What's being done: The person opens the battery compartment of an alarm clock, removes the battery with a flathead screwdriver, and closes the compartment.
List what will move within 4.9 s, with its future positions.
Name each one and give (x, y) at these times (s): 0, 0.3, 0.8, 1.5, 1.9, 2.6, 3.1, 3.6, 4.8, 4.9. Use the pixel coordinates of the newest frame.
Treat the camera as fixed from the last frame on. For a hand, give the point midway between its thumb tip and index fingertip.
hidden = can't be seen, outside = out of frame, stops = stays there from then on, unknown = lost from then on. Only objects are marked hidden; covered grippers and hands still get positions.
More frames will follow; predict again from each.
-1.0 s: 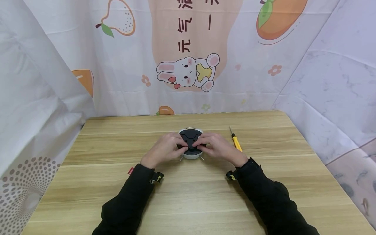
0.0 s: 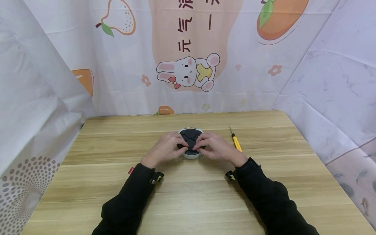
right hand: (199, 152) (198, 155) (198, 156) (197, 156) (197, 156) (198, 150) (202, 143) (204, 145) stops

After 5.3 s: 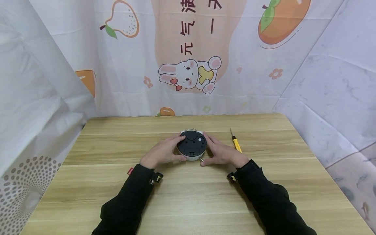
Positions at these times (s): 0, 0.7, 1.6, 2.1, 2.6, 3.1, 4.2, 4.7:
black battery cover: (192, 151) (192, 149) (190, 144) (190, 140) (189, 140) (186, 151) stops

